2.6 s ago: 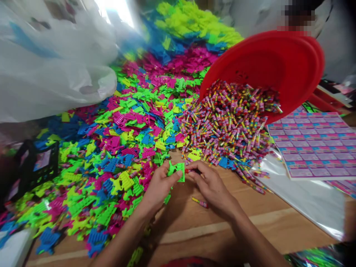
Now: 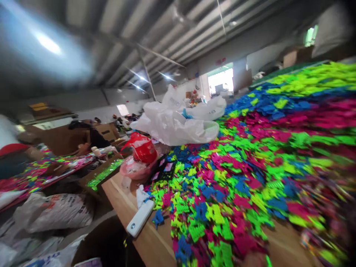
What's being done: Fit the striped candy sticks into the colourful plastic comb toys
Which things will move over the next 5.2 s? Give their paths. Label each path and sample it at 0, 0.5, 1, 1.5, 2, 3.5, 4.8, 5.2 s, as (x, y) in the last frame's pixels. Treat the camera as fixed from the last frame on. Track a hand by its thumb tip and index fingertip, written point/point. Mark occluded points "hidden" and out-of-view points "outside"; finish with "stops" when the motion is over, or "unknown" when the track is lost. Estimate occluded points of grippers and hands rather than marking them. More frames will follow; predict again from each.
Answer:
yellow plastic comb toy: hidden hidden hidden hidden (280, 215) outside hidden hidden
yellow plastic comb toy: (339, 262) (339, 262) (339, 262) (339, 262) (339, 262) (339, 262) hidden (317, 245)

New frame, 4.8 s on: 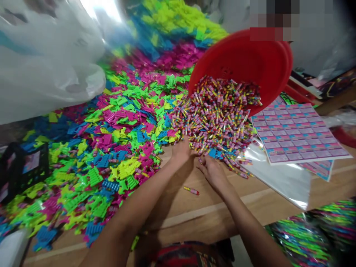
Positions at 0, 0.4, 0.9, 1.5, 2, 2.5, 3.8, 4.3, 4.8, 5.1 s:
yellow plastic comb toy: hidden (179, 148) (178, 159) (177, 163) hidden hidden hidden hidden hidden hidden
blue plastic comb toy: hidden hidden hidden hidden hidden hidden (171, 160) (172, 164) (173, 168) (172, 169)
striped candy stick: (201, 160) (193, 159) (188, 162) (185, 167) hidden hidden hidden hidden hidden hidden
striped candy stick: hidden hidden hidden hidden hidden (189, 156) (181, 161) (180, 161) (182, 167) (180, 170)
left hand: (195, 151)/(188, 140) (183, 152)/(176, 140) (186, 162)/(180, 156) (184, 166)/(179, 162) (123, 155)/(115, 144) (165, 137)/(166, 134) (180, 164)/(174, 151) (177, 163)/(170, 159) (180, 168)/(174, 164) (179, 169)/(173, 166)
right hand: (200, 164)/(201, 163) (194, 162)/(188, 157) (188, 165)/(184, 160) (187, 167)/(183, 168) (183, 159)/(179, 159) (192, 161)/(187, 154) (180, 165)/(175, 160) (182, 164)/(176, 160) (182, 170)/(180, 167) (183, 171)/(179, 172)

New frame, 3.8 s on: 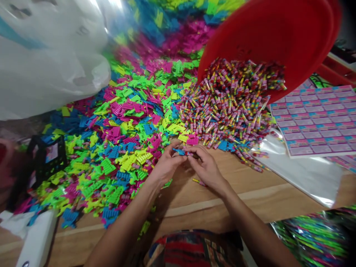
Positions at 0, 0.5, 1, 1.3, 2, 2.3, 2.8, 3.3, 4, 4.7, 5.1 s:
blue plastic comb toy: (179, 152) (180, 156) (182, 160) (181, 161) (181, 167) (181, 169) (180, 171) (181, 171) (181, 170) (179, 169) hidden
striped candy stick: (190, 154) (189, 153) (191, 159) (189, 162) (188, 160) (187, 160) (187, 162) (188, 162) (190, 164) hidden hidden
left hand: (189, 156)/(182, 143) (186, 155)/(178, 151) (189, 160)/(182, 156) (188, 161)/(181, 158) (190, 168)/(184, 163) (190, 168)/(185, 161) (187, 163)/(183, 163) (187, 162)/(184, 162) (185, 161)/(182, 161) (184, 160)/(180, 162) (129, 153)/(124, 148)
right hand: (189, 157)/(183, 152) (191, 156)/(185, 152) (191, 162)/(189, 159) (192, 163)/(188, 164) (193, 160)/(187, 158) (192, 161)/(187, 159) (191, 164)/(186, 165) (192, 165)/(187, 167) (186, 176)/(185, 167) (184, 183)/(184, 175) (197, 161)/(193, 153)

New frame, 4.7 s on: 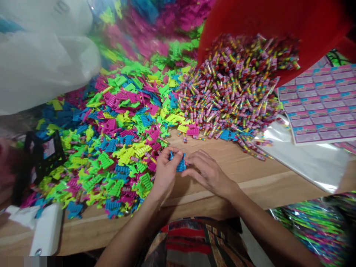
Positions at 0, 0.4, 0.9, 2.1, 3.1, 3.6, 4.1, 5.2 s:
yellow plastic comb toy: (182, 128) (182, 128) (182, 128) (180, 139) (181, 145) (177, 143) (178, 145) (177, 153)
striped candy stick: hidden hidden hidden (191, 143) (191, 150) (187, 147) (187, 149) (190, 155)
left hand: (184, 152)/(180, 153) (125, 147)/(119, 142) (177, 130)/(177, 126) (189, 141)/(185, 138) (191, 147)/(186, 144) (181, 140)/(180, 142) (181, 145)/(179, 149) (184, 152)/(179, 147)
right hand: (184, 175)/(184, 167) (198, 152)/(193, 144) (186, 148)/(181, 151) (191, 145)/(188, 143) (191, 148)/(189, 151) (189, 146)/(185, 147) (188, 149)/(184, 149) (184, 166)/(186, 155)

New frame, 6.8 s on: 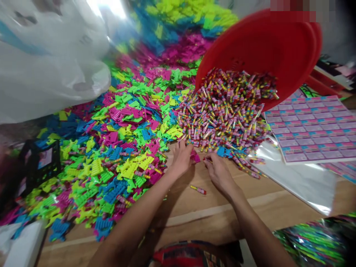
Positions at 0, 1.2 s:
pink plastic comb toy: (194, 156) (182, 164)
striped candy stick: (207, 158) (194, 165)
left hand: (192, 158)/(193, 151) (191, 163)/(183, 159)
right hand: (205, 161)/(203, 161) (194, 169)/(190, 163)

